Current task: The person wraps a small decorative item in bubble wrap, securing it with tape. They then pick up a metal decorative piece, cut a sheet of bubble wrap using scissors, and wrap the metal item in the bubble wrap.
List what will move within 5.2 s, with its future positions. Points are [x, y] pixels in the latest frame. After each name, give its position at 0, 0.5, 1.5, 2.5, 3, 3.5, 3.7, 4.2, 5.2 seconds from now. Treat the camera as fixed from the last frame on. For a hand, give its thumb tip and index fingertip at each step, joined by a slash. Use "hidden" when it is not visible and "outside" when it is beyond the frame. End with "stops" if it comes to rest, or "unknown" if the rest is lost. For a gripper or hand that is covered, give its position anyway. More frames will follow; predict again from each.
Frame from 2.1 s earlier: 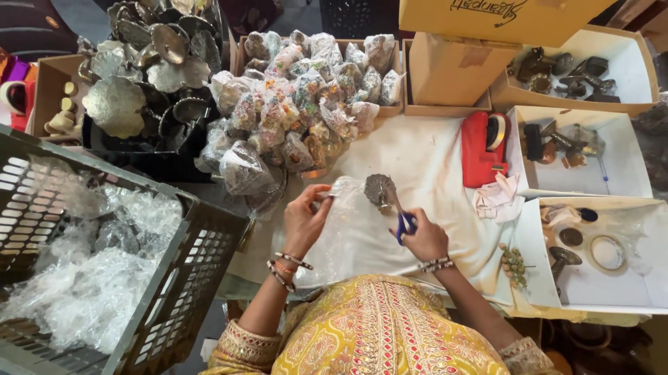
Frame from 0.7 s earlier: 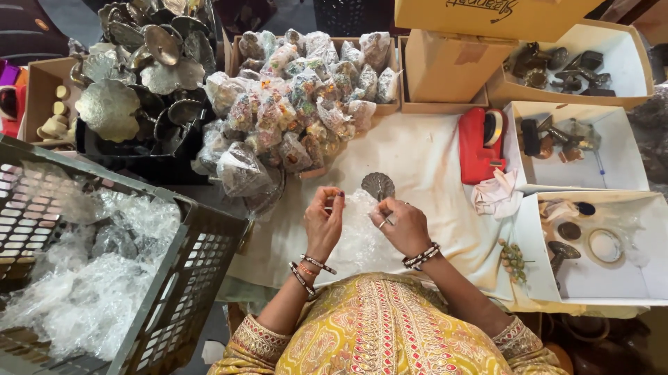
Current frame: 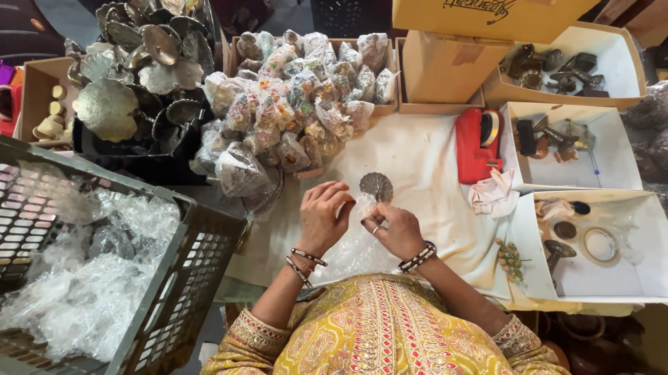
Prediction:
blue-handled scissors: hidden hidden [412, 253] [412, 253] [417, 242] [455, 239] stops
clear bubble wrap sheet: [355, 231] [352, 224] [346, 228] [351, 228] [306, 222] [339, 215] [350, 227] [375, 233] [376, 228]
left hand: [353, 203]/[351, 201] [332, 183]/[335, 187] [323, 208]/[327, 201] [314, 195]/[315, 201] [298, 203]/[298, 202] [375, 232]/[376, 224] [398, 263]/[400, 248] [333, 216]/[332, 205] [213, 268]/[218, 270]
right hand: [365, 222]/[373, 219] [371, 213]/[371, 211] [388, 202]/[391, 199] [393, 196]/[389, 204] [415, 242]/[419, 228] [413, 218]/[395, 225] [396, 236]/[390, 235] [416, 238]/[411, 234] [420, 234]/[415, 229]

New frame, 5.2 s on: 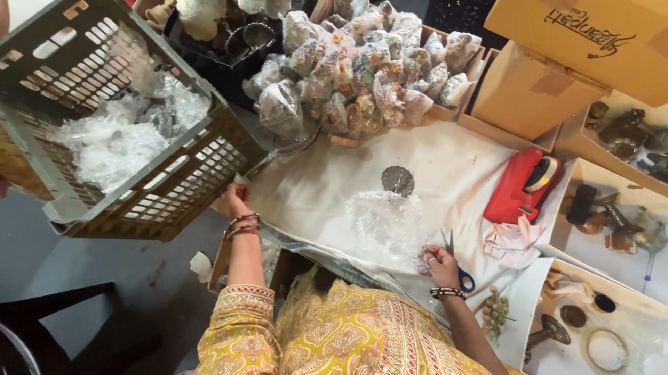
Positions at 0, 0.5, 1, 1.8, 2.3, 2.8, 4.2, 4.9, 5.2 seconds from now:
clear bubble wrap sheet: [388, 227] [392, 229] [394, 232] [393, 228] [390, 226] [388, 226] [374, 191] [374, 209] [372, 211]
left hand: [234, 183]/[237, 187] [235, 180]/[229, 176] [229, 165]/[233, 169] [233, 161]/[237, 174] [232, 166]/[232, 170] [255, 183]/[228, 177] [346, 201]/[348, 198] [351, 188]/[360, 169] [349, 201]/[357, 194]
right hand: [427, 254]/[424, 247] [429, 255]/[426, 248] [430, 254]/[428, 249] [429, 253]/[427, 249] [425, 252]/[423, 248] [424, 252]/[422, 248] [395, 213]/[396, 207] [390, 212]/[392, 201] [397, 227]/[400, 215]

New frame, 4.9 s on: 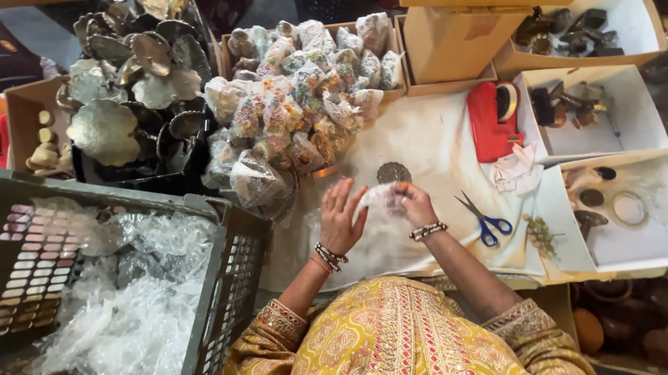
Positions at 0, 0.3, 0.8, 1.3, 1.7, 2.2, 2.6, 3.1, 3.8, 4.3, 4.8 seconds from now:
clear bubble wrap sheet: [382, 205] [387, 209] [386, 219] [381, 209] [363, 201] [357, 205] [373, 206] [371, 204] [369, 202] [376, 203] [380, 208]
small scalloped metal ornament: [394, 175] [394, 175] [394, 175] [394, 175] [401, 169] [451, 168] stops
left hand: [366, 207]/[364, 186] [371, 219]/[374, 209] [370, 219]/[369, 207] [348, 204]/[344, 201] [343, 210]/[336, 186] [383, 233]/[381, 220] [384, 239]/[387, 226] [340, 204]/[324, 181] [342, 184]/[337, 172] [380, 224]/[382, 206] [379, 227]/[376, 205]
right hand: [398, 198]/[393, 188] [409, 205]/[404, 194] [414, 220]/[412, 223] [418, 185]/[415, 180] [402, 189]/[398, 177] [400, 193]/[403, 182] [392, 217]/[390, 202] [384, 242]/[388, 204] [393, 247]/[388, 208] stops

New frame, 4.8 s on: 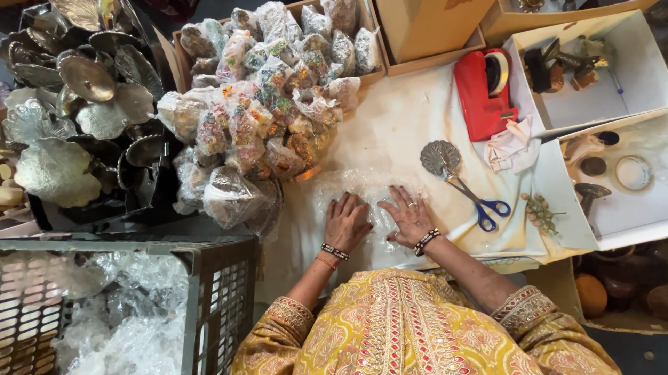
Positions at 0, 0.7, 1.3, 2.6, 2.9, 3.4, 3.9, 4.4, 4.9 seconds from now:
clear bubble wrap sheet: [369, 206] [361, 202] [360, 201] [367, 205] [367, 204] [372, 195] [377, 195] stops
left hand: [370, 227]/[365, 205] [350, 220]/[339, 213] [311, 216]/[302, 207] [360, 238]/[346, 193] [361, 238]/[346, 197] [371, 218]/[361, 198] [373, 215]/[371, 185] [377, 208]/[372, 179] [375, 202]/[369, 174]
right hand: [387, 241]/[379, 202] [387, 240]/[379, 204] [385, 241]/[379, 203] [385, 242]/[378, 203] [386, 241]/[379, 204] [393, 200]/[395, 177] [391, 213]/[395, 173] stops

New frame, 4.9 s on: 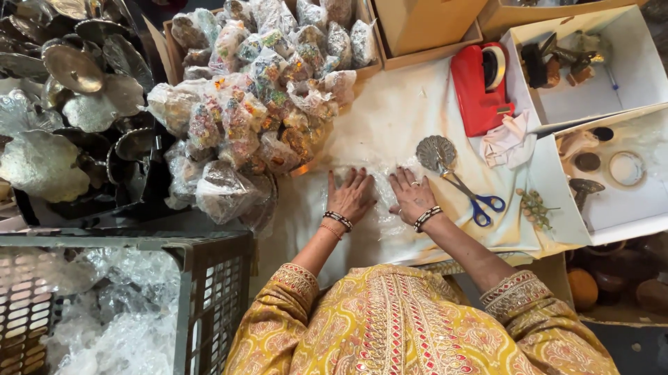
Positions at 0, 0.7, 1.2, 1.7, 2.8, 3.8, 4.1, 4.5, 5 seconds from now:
small scalloped metal ornament: [436, 154] [436, 154] [436, 154] [431, 155] [376, 203] stops
left hand: [374, 201]/[368, 174] [366, 232]/[362, 200] [368, 228]/[362, 200] [368, 233]/[362, 202] [364, 202]/[361, 192] [378, 216]/[384, 200] stops
right hand: [390, 211]/[392, 175] [389, 213]/[388, 173] [403, 177]/[410, 166] [436, 155]/[441, 153] [397, 200]/[394, 198] [426, 195]/[434, 191] [413, 202]/[421, 199] [426, 200]/[429, 193] [454, 199]/[457, 194]

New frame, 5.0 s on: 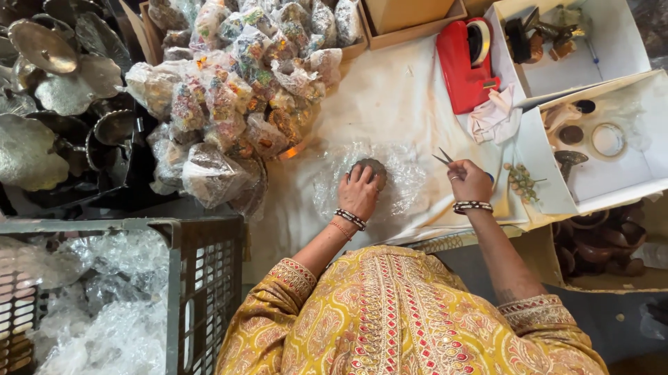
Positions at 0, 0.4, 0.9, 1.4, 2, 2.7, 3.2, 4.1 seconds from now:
clear bubble wrap sheet: [373, 182] [373, 180] [370, 180] [357, 173] [351, 173] [360, 176] [354, 173] [359, 176]
left hand: [375, 192]/[378, 177] [375, 192]/[378, 173] [370, 192]/[377, 174] [360, 181]/[363, 149] [384, 193]/[391, 181] [348, 167]/[347, 151] [362, 195]/[362, 175] [336, 189]/[322, 188]
right hand: [448, 173]/[451, 168] [430, 174]/[434, 164] [415, 175]/[417, 180] [369, 179]/[367, 175] [357, 193]/[354, 177] [359, 202]/[354, 191] [369, 191]/[363, 186] [366, 178]/[378, 165]

